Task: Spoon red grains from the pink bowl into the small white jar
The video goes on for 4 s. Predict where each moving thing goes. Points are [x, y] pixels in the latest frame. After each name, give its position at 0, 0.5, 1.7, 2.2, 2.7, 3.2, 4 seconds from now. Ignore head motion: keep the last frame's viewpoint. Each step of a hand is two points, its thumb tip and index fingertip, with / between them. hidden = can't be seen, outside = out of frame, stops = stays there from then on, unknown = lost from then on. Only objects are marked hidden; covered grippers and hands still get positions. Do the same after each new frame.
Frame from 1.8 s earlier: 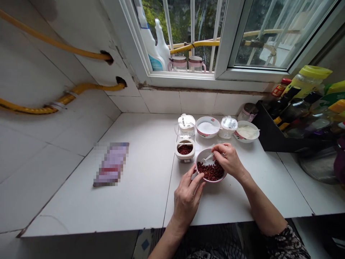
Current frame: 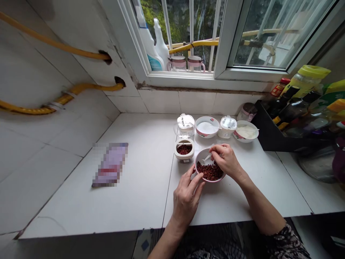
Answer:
small white plastic spoon: [207, 158] [205, 160] [195, 144] [213, 156] [209, 157] [208, 151] [211, 155]
right hand: [213, 151]/[209, 155] [212, 152]/[209, 155] [207, 142]/[204, 142] [220, 148]/[217, 152] [217, 149]/[214, 152] [217, 144]/[216, 145] [218, 148]/[214, 151]

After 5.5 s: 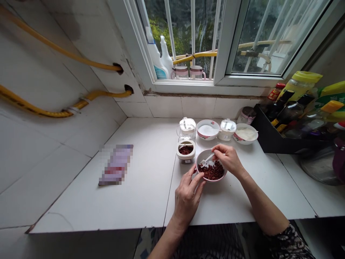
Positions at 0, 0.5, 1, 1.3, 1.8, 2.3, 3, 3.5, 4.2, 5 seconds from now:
small white plastic spoon: [208, 159] [207, 150] [203, 146] [212, 156] [210, 157] [210, 156] [196, 146] [214, 157] [212, 157] [211, 158]
right hand: [214, 150]/[211, 153] [215, 142]/[213, 144] [214, 143]/[210, 145] [218, 149]/[214, 152] [216, 150]/[213, 153] [217, 148]/[214, 151] [208, 146]/[203, 145] [220, 149]/[217, 152] [219, 151]/[215, 154] [219, 151]/[214, 154]

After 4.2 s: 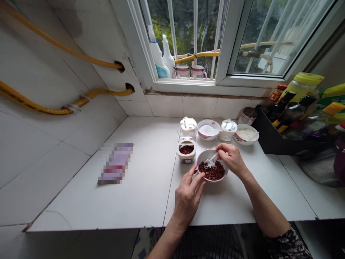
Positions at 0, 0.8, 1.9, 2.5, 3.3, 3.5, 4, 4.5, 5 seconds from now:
small white plastic spoon: [212, 158] [212, 158] [209, 159] [196, 146] [209, 158] [211, 156] [211, 156] [210, 157] [200, 144]
right hand: [220, 151]/[216, 154] [219, 151]/[215, 155] [218, 151]/[214, 153] [208, 148]/[202, 148] [216, 152]/[212, 155] [219, 150]/[215, 152] [217, 150]/[213, 153] [218, 150]/[215, 151] [212, 144]/[209, 144]

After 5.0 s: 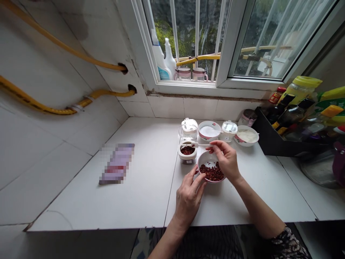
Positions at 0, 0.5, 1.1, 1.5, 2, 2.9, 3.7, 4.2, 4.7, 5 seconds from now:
small white plastic spoon: [202, 145] [217, 156] [211, 159] [209, 161] [208, 161] [195, 149] [212, 159] [210, 159] [210, 158] [211, 155]
right hand: [213, 145]/[210, 145] [225, 148]/[221, 151] [219, 152]/[215, 154] [215, 154]/[211, 157] [215, 154]/[212, 157] [205, 152]/[198, 153] [219, 152]/[215, 156] [216, 153]/[212, 156] [218, 151]/[215, 153] [219, 148]/[217, 150]

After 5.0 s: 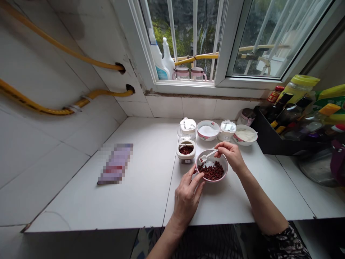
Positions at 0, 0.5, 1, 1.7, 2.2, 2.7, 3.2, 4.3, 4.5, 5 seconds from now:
small white plastic spoon: [209, 155] [194, 149] [216, 153] [213, 160] [208, 163] [209, 160] [208, 151] [209, 158] [210, 157] [208, 154]
right hand: [217, 147]/[215, 149] [203, 151]/[198, 152] [222, 151]/[220, 156] [219, 152]/[215, 156] [216, 154]/[212, 159] [217, 153]/[214, 155] [216, 145]/[215, 146] [214, 152]/[211, 156] [218, 151]/[214, 153] [217, 147]/[215, 148]

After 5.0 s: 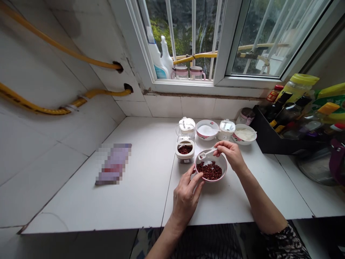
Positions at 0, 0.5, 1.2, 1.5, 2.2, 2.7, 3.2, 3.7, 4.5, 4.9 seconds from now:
small white plastic spoon: [208, 153] [192, 148] [208, 158] [207, 158] [196, 145] [212, 155] [208, 159] [208, 156] [191, 149] [213, 156]
right hand: [216, 146]/[215, 147] [203, 153]/[195, 155] [213, 152]/[209, 155] [215, 150]/[212, 152] [206, 146]/[202, 146] [219, 148]/[215, 151] [214, 152]/[210, 156] [216, 149]/[213, 151] [203, 154]/[195, 154] [220, 149]/[216, 153]

